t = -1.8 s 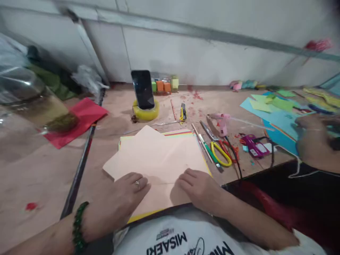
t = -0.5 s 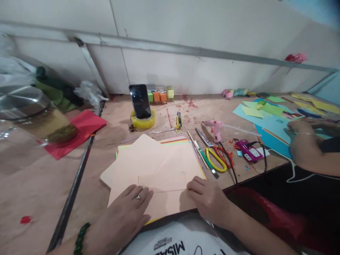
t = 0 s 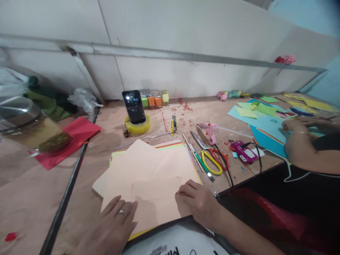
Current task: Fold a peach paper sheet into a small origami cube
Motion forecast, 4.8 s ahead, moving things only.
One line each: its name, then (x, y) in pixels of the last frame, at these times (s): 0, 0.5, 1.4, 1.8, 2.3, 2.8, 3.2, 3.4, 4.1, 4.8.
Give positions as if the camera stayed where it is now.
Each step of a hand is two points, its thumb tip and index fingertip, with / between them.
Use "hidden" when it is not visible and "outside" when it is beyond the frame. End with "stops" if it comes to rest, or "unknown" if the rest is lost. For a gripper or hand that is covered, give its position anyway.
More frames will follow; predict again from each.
peach paper sheet: (157, 177) (159, 174) (157, 175) (160, 177) (167, 185) (167, 178) stops
green utility knife: (202, 164) (199, 158) (201, 145) (207, 176) (207, 189) (207, 194) (208, 197) (209, 196) (208, 197) (204, 199)
left hand: (127, 218)/(138, 209) (152, 193)/(157, 186) (155, 191)/(155, 186) (159, 188)/(156, 193) (168, 199)/(180, 187) (174, 200)/(184, 183) (177, 202)/(185, 186) (178, 203)/(184, 186) (178, 203)/(186, 189) (179, 202)/(187, 188)
right hand: (185, 197)/(177, 201) (201, 163)/(201, 162) (203, 156)/(205, 158) (212, 181)/(202, 174) (215, 193)/(210, 191) (213, 194)/(208, 192) (215, 198)/(209, 196) (216, 197)/(211, 194) (214, 197)/(208, 195) (212, 199)/(207, 198)

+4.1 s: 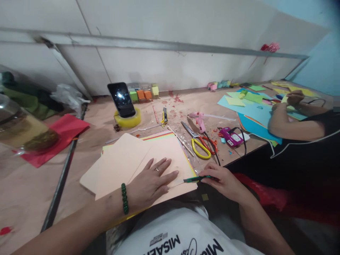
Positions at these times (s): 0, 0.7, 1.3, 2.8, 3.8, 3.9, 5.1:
peach paper sheet: (160, 166) (160, 168) (160, 168) (151, 170) (148, 171) (147, 172) (151, 172)
green utility knife: (197, 178) (193, 181) (189, 184) (179, 190) (165, 197) (160, 199) (186, 145)
left hand: (169, 186)/(177, 174) (170, 186)/(178, 174) (171, 186)/(178, 173) (156, 184)/(166, 173) (156, 185)/(167, 173) (156, 185)/(167, 173) (152, 196)/(158, 164)
right hand: (202, 178)/(197, 177) (200, 180)/(196, 180) (198, 183)/(194, 184) (191, 186)/(186, 186) (178, 193)/(173, 194) (176, 195)/(171, 195) (195, 149)/(190, 147)

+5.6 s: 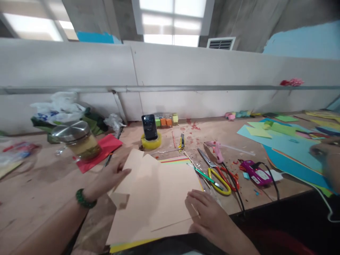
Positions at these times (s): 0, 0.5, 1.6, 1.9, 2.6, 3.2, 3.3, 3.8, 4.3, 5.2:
peach paper sheet: (140, 180) (142, 180) (160, 206) (164, 196) (162, 195) (160, 202) (164, 196) (172, 201) stops
peach paper strip: (129, 170) (127, 165) (122, 169) stops
left hand: (134, 169)/(134, 154) (143, 177)/(141, 164) (160, 226)/(167, 227) (156, 207)/(155, 220) (155, 206)/(154, 216) (166, 187)/(154, 193) (168, 182)/(154, 188) (172, 190)/(166, 198) (171, 188)/(162, 198) (171, 186)/(163, 199)
right hand: (194, 221)/(185, 202) (192, 216)/(182, 204) (186, 212)/(184, 218) (186, 199)/(184, 194) (176, 193)/(183, 194) (186, 179)/(187, 166) (196, 172)/(200, 155) (177, 183)/(184, 166) (176, 182)/(184, 165) (174, 183)/(183, 166)

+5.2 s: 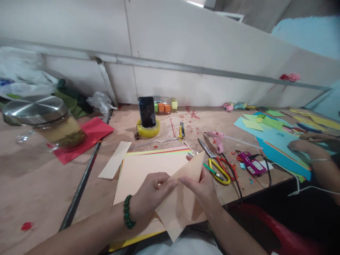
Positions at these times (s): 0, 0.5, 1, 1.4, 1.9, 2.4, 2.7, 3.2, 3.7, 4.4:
left hand: (177, 181)/(167, 194) (175, 181)/(163, 194) (176, 182)/(161, 194) (176, 183)/(160, 193) (178, 181)/(164, 190) (176, 181)/(164, 189) (176, 182)/(165, 191) (174, 182)/(161, 191) (173, 182)/(160, 190) (176, 184)/(166, 191)
right hand: (179, 177)/(186, 157) (185, 171)/(191, 151) (202, 160)/(207, 146) (208, 161)/(208, 148) (209, 162)/(214, 148) (209, 163)/(215, 148) (208, 164)/(214, 149) (209, 162)/(213, 149) (214, 157)/(219, 150) (199, 169)/(202, 153)

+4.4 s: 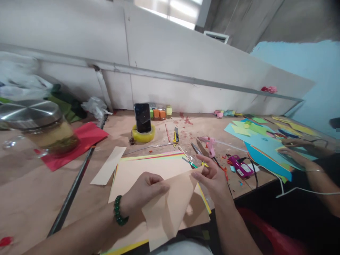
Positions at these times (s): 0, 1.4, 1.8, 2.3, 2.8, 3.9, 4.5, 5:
peach paper sheet: (168, 205) (167, 204) (166, 205) (162, 203) (162, 205) (161, 207) stops
left hand: (171, 187)/(161, 195) (168, 187)/(155, 192) (167, 187)/(155, 193) (166, 184)/(155, 190) (167, 186)/(151, 191) (167, 185)/(152, 192) stops
right hand: (192, 171)/(195, 157) (197, 169)/(200, 156) (198, 166)/(199, 157) (188, 171)/(190, 157) (189, 172)/(195, 156) (190, 173)/(194, 157) (186, 175)/(191, 157) (186, 176)/(191, 158)

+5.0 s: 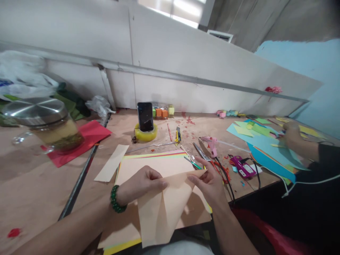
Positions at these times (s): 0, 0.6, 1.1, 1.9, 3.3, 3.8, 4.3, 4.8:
peach paper sheet: (163, 205) (150, 208) (147, 202) (152, 198) (135, 195) stops
left hand: (170, 184)/(155, 190) (162, 184)/(147, 186) (148, 179)/(148, 182) (165, 197)/(171, 189) (139, 254)/(148, 228) (144, 236)/(155, 215) (143, 236)/(152, 221) (135, 246)/(145, 231)
right hand: (188, 175)/(193, 157) (181, 176)/(183, 159) (179, 179)/(178, 163) (179, 178)/(179, 161) (180, 177)/(177, 162) (175, 183)/(172, 174) (178, 186)/(177, 182) (184, 176)/(183, 176)

